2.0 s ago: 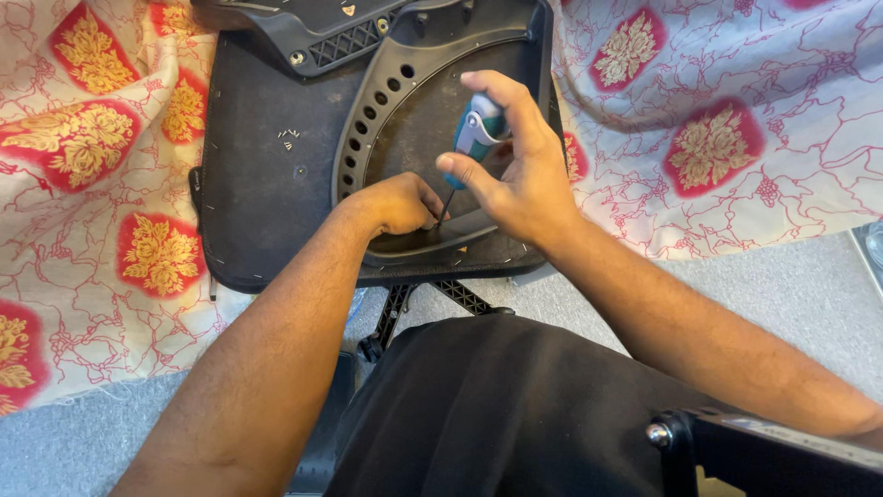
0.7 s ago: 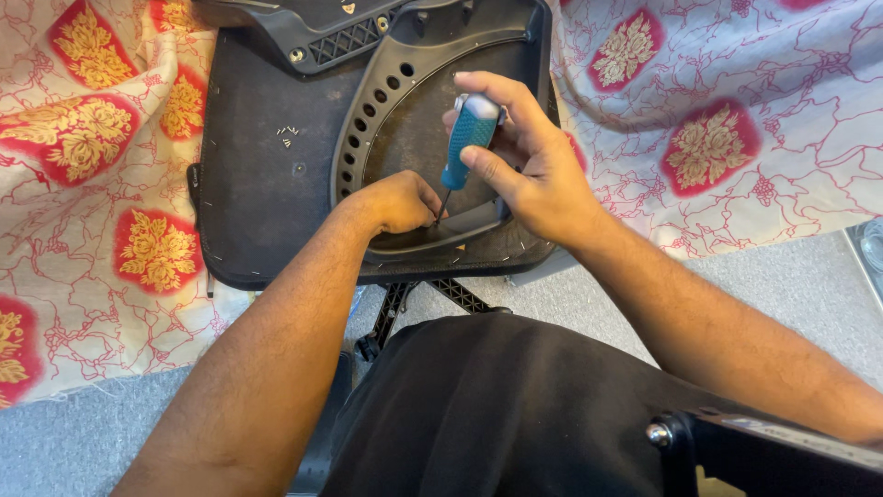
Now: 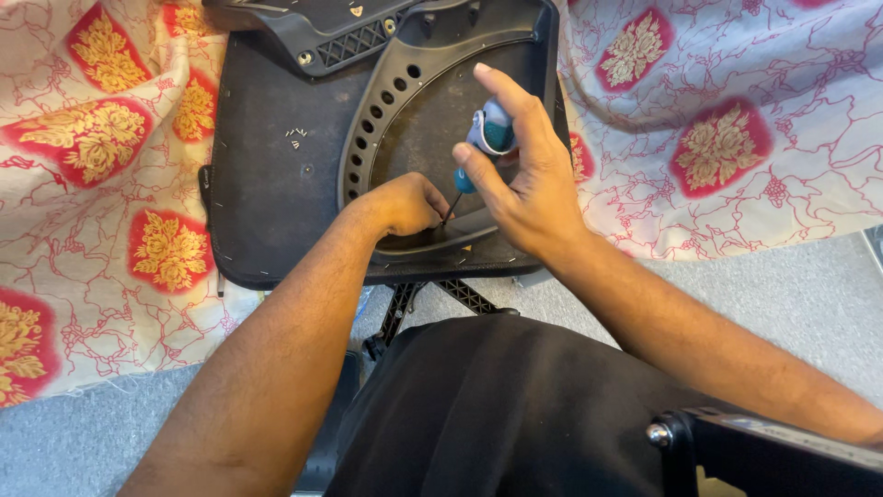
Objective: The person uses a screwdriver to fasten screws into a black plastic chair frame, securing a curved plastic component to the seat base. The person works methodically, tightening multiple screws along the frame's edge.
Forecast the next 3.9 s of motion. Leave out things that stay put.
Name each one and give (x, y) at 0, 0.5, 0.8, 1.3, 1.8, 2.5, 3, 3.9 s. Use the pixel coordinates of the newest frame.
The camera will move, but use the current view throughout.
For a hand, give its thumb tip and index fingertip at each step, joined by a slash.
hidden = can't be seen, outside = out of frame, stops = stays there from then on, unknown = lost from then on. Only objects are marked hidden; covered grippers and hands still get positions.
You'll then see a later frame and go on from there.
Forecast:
teal and white screwdriver: (476, 155) (479, 147) (475, 152) (466, 150) (480, 145) (475, 142) (475, 149) (578, 126)
left hand: (433, 226)/(448, 218) (435, 224)/(449, 216) (438, 222)/(450, 219) (434, 228)/(448, 224) (421, 223)/(435, 221) (416, 224)/(437, 220) (419, 225)/(438, 222) (401, 157)/(406, 151)
right hand: (460, 152)/(482, 72) (472, 150)/(481, 87) (456, 165)/(475, 90) (465, 168)/(461, 91) (471, 160)/(470, 83) (469, 153)/(470, 66) (463, 152)/(489, 92) (588, 102)/(636, 68)

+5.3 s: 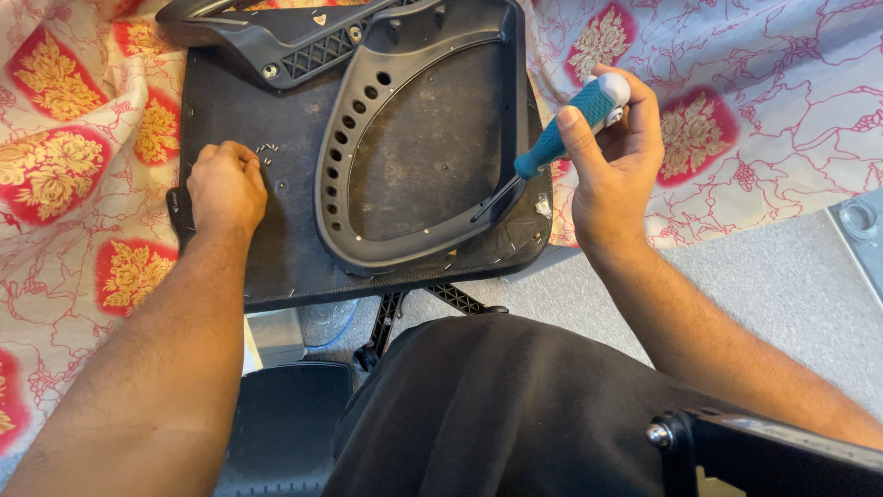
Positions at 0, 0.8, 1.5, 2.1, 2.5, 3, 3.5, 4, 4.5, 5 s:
teal and white screwdriver: (559, 138) (600, 118) (600, 124) (599, 128) (572, 125) (542, 141) (537, 139) (507, 135) (533, 138) (524, 147)
left hand: (252, 163)/(250, 161) (462, 183)/(469, 181) (477, 197)/(478, 195) (480, 199)/(475, 196) (475, 211)/(464, 203) (489, 241)/(467, 207) (474, 226)/(472, 211) (471, 228)/(475, 213) stops
right hand: (565, 116)/(596, 83) (617, 95)/(662, 60) (618, 100)/(659, 67) (608, 106)/(653, 71) (567, 110)/(610, 65) (533, 134)/(565, 78) (526, 135)/(557, 78) (520, 144)/(538, 69) (516, 125)/(539, 62) (496, 143)/(530, 78)

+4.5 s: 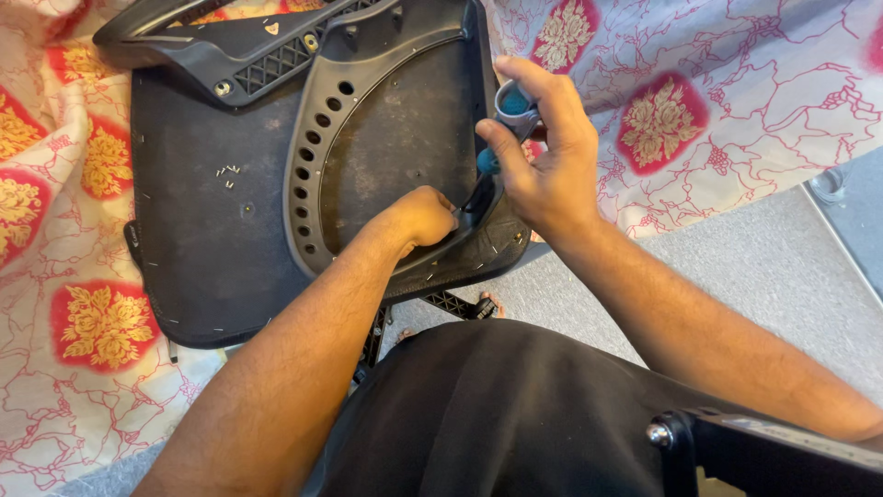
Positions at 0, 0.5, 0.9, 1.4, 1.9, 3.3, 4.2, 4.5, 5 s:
teal and white screwdriver: (502, 135) (494, 145) (490, 149) (496, 138) (495, 140) (484, 149) (508, 137) (510, 136) (495, 142)
right hand: (484, 123)/(501, 58) (465, 143)/(494, 75) (471, 152)/(485, 92) (483, 152)/(494, 69) (473, 145)/(500, 68) (485, 170)/(482, 94) (485, 135)/(502, 51) (484, 132)/(509, 67) (496, 150)/(487, 76)

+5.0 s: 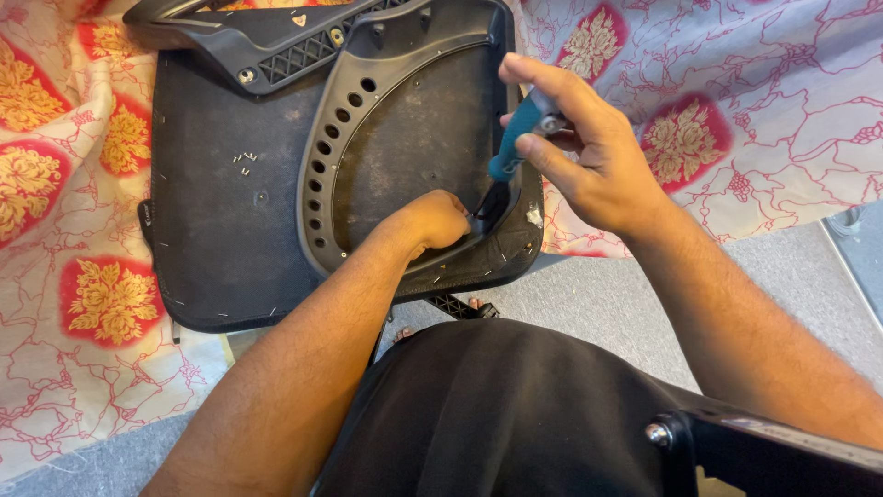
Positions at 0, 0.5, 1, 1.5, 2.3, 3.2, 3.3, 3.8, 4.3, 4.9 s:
teal and white screwdriver: (516, 141) (512, 142) (499, 151) (505, 139) (516, 139) (535, 152) (537, 158) (521, 189) (509, 238) (504, 256)
curved black plastic armrest with holes: (342, 115) (342, 115) (342, 115) (342, 115) (355, 120) (343, 128) (343, 128) (307, 111) (336, 114) (308, 128)
left hand: (459, 230)/(466, 219) (464, 229)/(469, 227) (468, 228)/(469, 221) (467, 224)/(466, 210) (484, 234)/(471, 205) (472, 233)/(446, 224) (470, 239)/(444, 230) (433, 213)/(408, 190) (409, 215)/(410, 200) (440, 231)/(421, 217)
right hand: (516, 149)/(513, 74) (485, 135)/(524, 62) (487, 164)/(498, 90) (482, 131)/(507, 62) (494, 131)/(526, 80) (534, 150)/(544, 88) (539, 159)/(551, 97) (538, 200)/(553, 169) (517, 262)/(519, 226) (514, 281)/(515, 249)

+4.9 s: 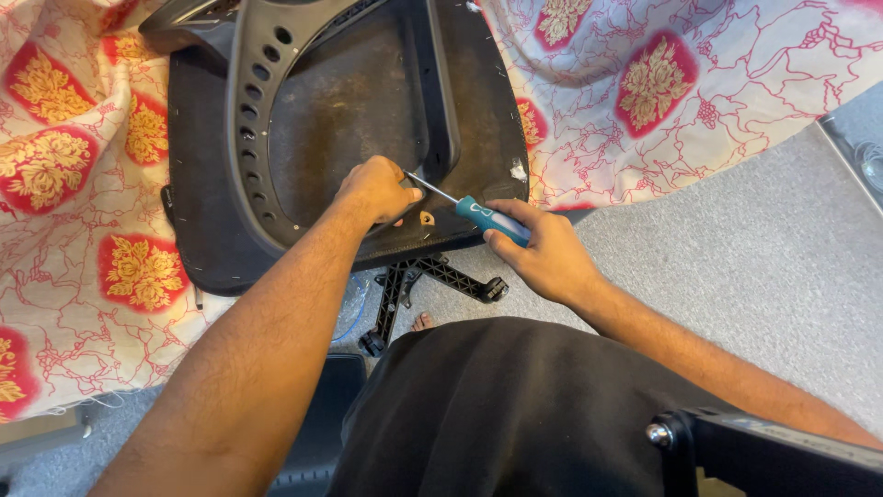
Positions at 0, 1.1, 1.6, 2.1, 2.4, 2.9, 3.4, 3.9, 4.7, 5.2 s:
teal and white screwdriver: (479, 214) (480, 126) (501, 139) (515, 147) (519, 148) (522, 144) (520, 141) (520, 142) (516, 142) (550, 98)
curved black plastic armrest with holes: (254, 92) (282, 108) (281, 101) (290, 103) (308, 114) (319, 105) (319, 108) (324, 110) (321, 115) (314, 115)
small silver screw: hidden (433, 185) hidden hidden hidden hidden hidden hidden hidden (455, 186)
left hand: (419, 196)/(401, 184) (429, 186)/(429, 198) (430, 186)/(434, 189) (428, 193)/(430, 191) (458, 199)/(451, 195) (448, 167)/(452, 159) (463, 180)/(464, 172) (470, 184)/(468, 179) (466, 186)/(460, 185) (450, 190)/(452, 181)
right hand: (489, 239)/(491, 206) (438, 158)/(467, 150) (494, 127)/(487, 152) (492, 173)/(500, 166) (501, 153)/(501, 168) (497, 152)/(504, 165) (499, 147)/(502, 166) (499, 149)/(503, 167) (497, 150)/(501, 167) (552, 133)/(576, 81)

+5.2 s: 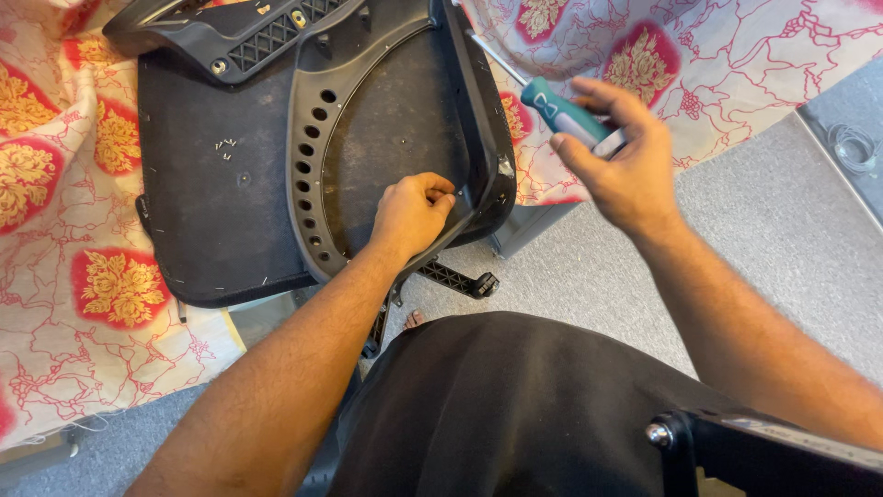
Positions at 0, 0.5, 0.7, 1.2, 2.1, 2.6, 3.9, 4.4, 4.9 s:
teal and white screwdriver: (552, 108) (519, 87) (493, 111) (483, 112) (501, 107) (501, 112) (477, 114) (490, 115) (486, 116)
left hand: (449, 199)/(450, 189) (454, 195)/(454, 189) (452, 193)/(454, 188) (454, 196)/(455, 190) (453, 196)/(455, 192) (453, 197)/(455, 193) (475, 224)/(446, 193) stops
right hand: (555, 142)/(578, 90) (531, 67)/(555, 18) (485, 92)/(504, 28) (476, 98)/(493, 38) (481, 80)/(513, 43) (480, 84)/(514, 46) (476, 110)/(484, 28) (473, 110)/(491, 42) (491, 97)/(494, 51)

